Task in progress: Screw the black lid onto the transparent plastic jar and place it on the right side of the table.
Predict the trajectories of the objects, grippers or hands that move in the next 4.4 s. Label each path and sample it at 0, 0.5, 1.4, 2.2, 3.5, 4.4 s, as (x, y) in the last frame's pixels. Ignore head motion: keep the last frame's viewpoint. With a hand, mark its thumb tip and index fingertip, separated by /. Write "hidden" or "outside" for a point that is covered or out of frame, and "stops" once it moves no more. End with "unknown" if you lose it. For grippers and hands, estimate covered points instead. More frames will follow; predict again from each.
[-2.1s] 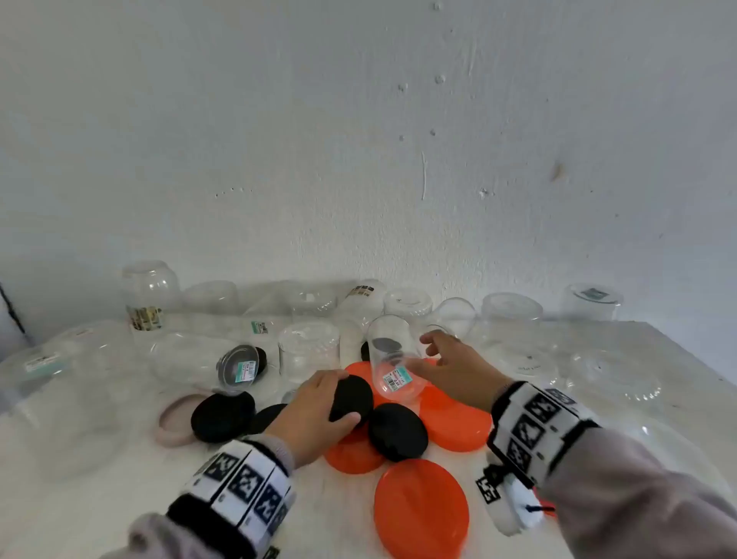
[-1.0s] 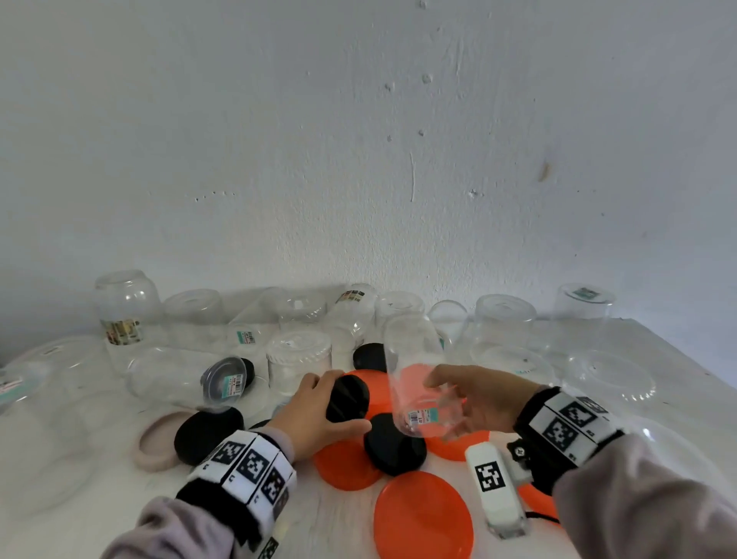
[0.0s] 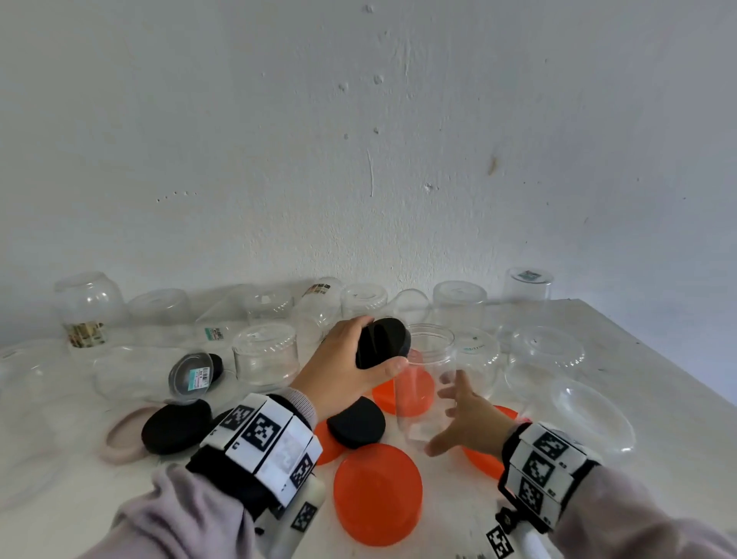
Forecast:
black lid: (382, 343) (433, 343) (428, 349) stops
tall transparent plastic jar: (427, 385) (425, 405) stops
left hand: (405, 358)/(377, 311) (455, 371)/(422, 307) (449, 414)/(418, 343) (443, 411)/(409, 350) (442, 411)/(410, 359) (441, 410)/(413, 361)
right hand: (423, 451)/(438, 380) (415, 423)/(427, 352) (420, 383)/(417, 313) (414, 380)/(384, 333) (390, 376)/(395, 339) (410, 380)/(392, 335)

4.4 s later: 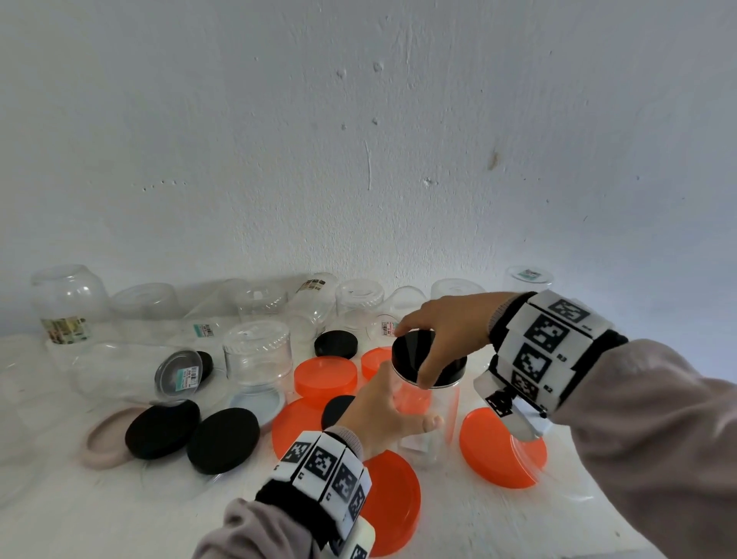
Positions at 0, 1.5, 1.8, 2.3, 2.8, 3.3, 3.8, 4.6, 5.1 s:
black lid: (341, 413) (341, 413) (341, 413) (341, 413) (341, 413) (341, 413) (341, 413) (341, 413) (358, 423)
left hand: (442, 415)/(412, 363) (442, 416)/(412, 361) (443, 416)/(411, 358) (443, 416)/(412, 359) (442, 414)/(411, 360) (443, 414)/(411, 364) (443, 415)/(412, 361) (440, 418)/(415, 356) (371, 441)/(369, 388)
right hand: (411, 385)/(391, 336) (402, 387)/(386, 342) (397, 384)/(391, 335) (407, 390)/(386, 338) (402, 387)/(390, 336) (400, 386)/(391, 335) (410, 390)/(388, 337) (393, 370)/(389, 331) (406, 373)/(400, 337)

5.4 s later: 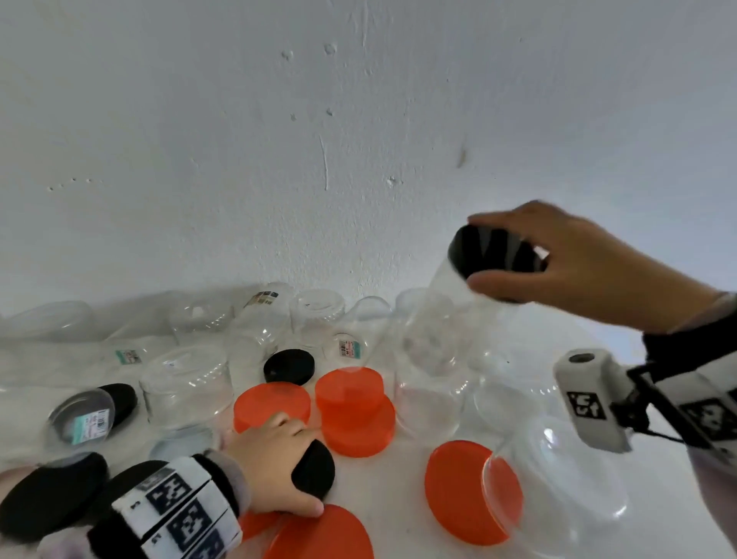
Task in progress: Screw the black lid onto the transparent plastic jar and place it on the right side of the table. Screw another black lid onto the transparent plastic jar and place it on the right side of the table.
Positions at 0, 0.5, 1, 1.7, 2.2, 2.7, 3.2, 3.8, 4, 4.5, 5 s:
black lid: (495, 256) (593, 250) (567, 270) (569, 266) (575, 275) stops
tall transparent plastic jar: (455, 317) (574, 283) (558, 308) (560, 310) (564, 314) (568, 319) (576, 327) stops
black lid: (306, 470) (314, 470) (316, 472) (311, 474) (322, 476) (322, 439) (268, 373) (276, 353) (295, 357) (367, 385) (393, 399)
tall transparent plastic jar: (501, 300) (501, 300) (501, 300) (501, 300) (508, 304) (510, 263) (380, 376) (361, 421) (359, 431) (375, 461) (380, 467)
left hand: (330, 501)/(327, 429) (319, 497)/(323, 418) (338, 472)/(329, 425) (339, 459)/(314, 424) (355, 481)/(320, 432) (354, 442)/(325, 395) (301, 345)/(284, 332) (302, 325)/(276, 298) (328, 333)/(303, 307) (399, 384)/(373, 328) (418, 415)/(395, 344)
right hand: (479, 279)/(461, 218) (568, 265)/(597, 238) (552, 280)/(564, 271) (544, 268)/(555, 270) (493, 304)/(501, 267) (505, 293)/(521, 228) (399, 368)/(408, 339) (370, 489)/(385, 416) (368, 519)/(387, 422) (363, 483)/(375, 385) (369, 487)/(377, 381)

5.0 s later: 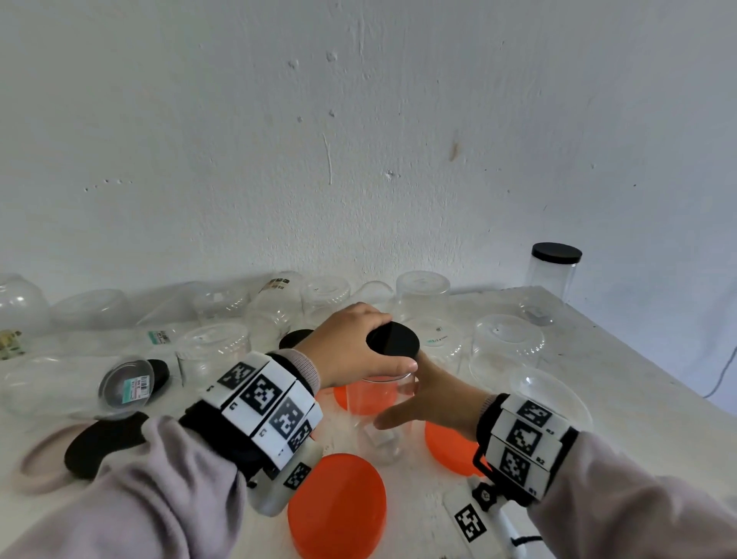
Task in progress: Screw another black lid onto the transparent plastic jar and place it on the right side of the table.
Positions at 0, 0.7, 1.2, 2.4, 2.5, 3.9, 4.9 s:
left hand: (413, 361)/(394, 309) (402, 411)/(372, 339) (400, 409)/(371, 342) stops
right hand: (374, 424)/(379, 342) (364, 381)/(354, 316) (373, 378)/(339, 330) (364, 380)/(341, 331) (367, 378)/(341, 329) (372, 384)/(340, 334) (361, 379)/(353, 327)

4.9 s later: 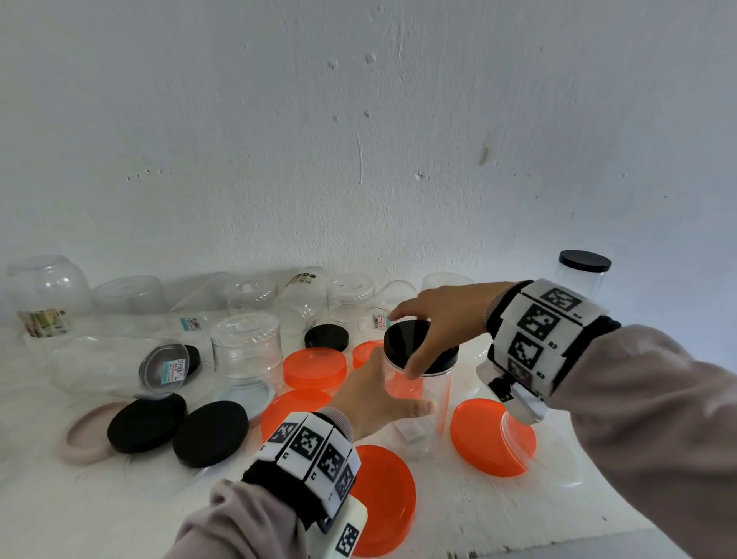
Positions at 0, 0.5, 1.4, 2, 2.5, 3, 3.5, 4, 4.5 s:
right hand: (398, 372)/(387, 323) (384, 363)/(395, 325) (385, 363)/(382, 327) (376, 359)/(381, 327) (381, 362)/(389, 325) (385, 367)/(391, 326) (393, 374)/(386, 325) stops

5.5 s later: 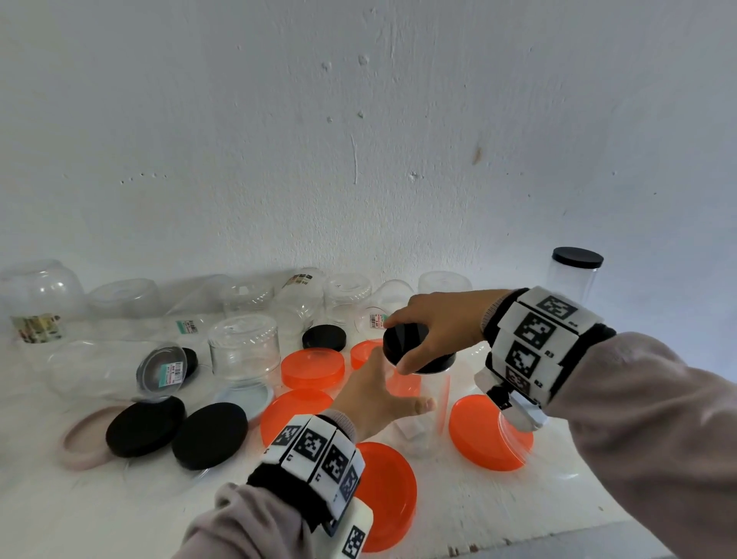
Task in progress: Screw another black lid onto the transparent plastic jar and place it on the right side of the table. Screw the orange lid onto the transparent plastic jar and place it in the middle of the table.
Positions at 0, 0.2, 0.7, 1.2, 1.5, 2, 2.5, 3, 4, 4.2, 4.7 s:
black lid: (418, 347) (417, 349) (418, 346) (518, 229) (542, 245) (527, 270) (523, 257) (513, 255) stops
tall transparent plastic jar: (416, 403) (416, 404) (419, 403) (489, 271) (525, 272) (519, 297) (513, 290) (506, 291) stops
large orange lid: (374, 497) (374, 497) (371, 498) (378, 491) (385, 471) (397, 435) (409, 428) (408, 414) (383, 406) (369, 385) (363, 386)
wide transparent plastic jar: (541, 443) (541, 443) (541, 443) (541, 443) (541, 443) (541, 443) (541, 443) (541, 443) (493, 433) (422, 422) (381, 427)
left hand: (434, 399)/(401, 344) (434, 400)/(401, 343) (416, 485)/(385, 413) (412, 523)/(382, 426) (425, 494)/(390, 414) (439, 444)/(387, 379) (450, 437)/(396, 374) (445, 424)/(394, 362) (413, 399)/(378, 348) (389, 373)/(373, 332) (397, 378)/(359, 333)
right hand: (389, 368)/(380, 325) (387, 364)/(382, 327) (391, 359)/(386, 322) (494, 238)/(497, 199) (525, 264)/(529, 225) (516, 287)/(520, 260) (516, 280)/(518, 263) (506, 305)/(498, 268) (505, 462)/(469, 382) (430, 433)/(424, 373) (389, 458)/(391, 389)

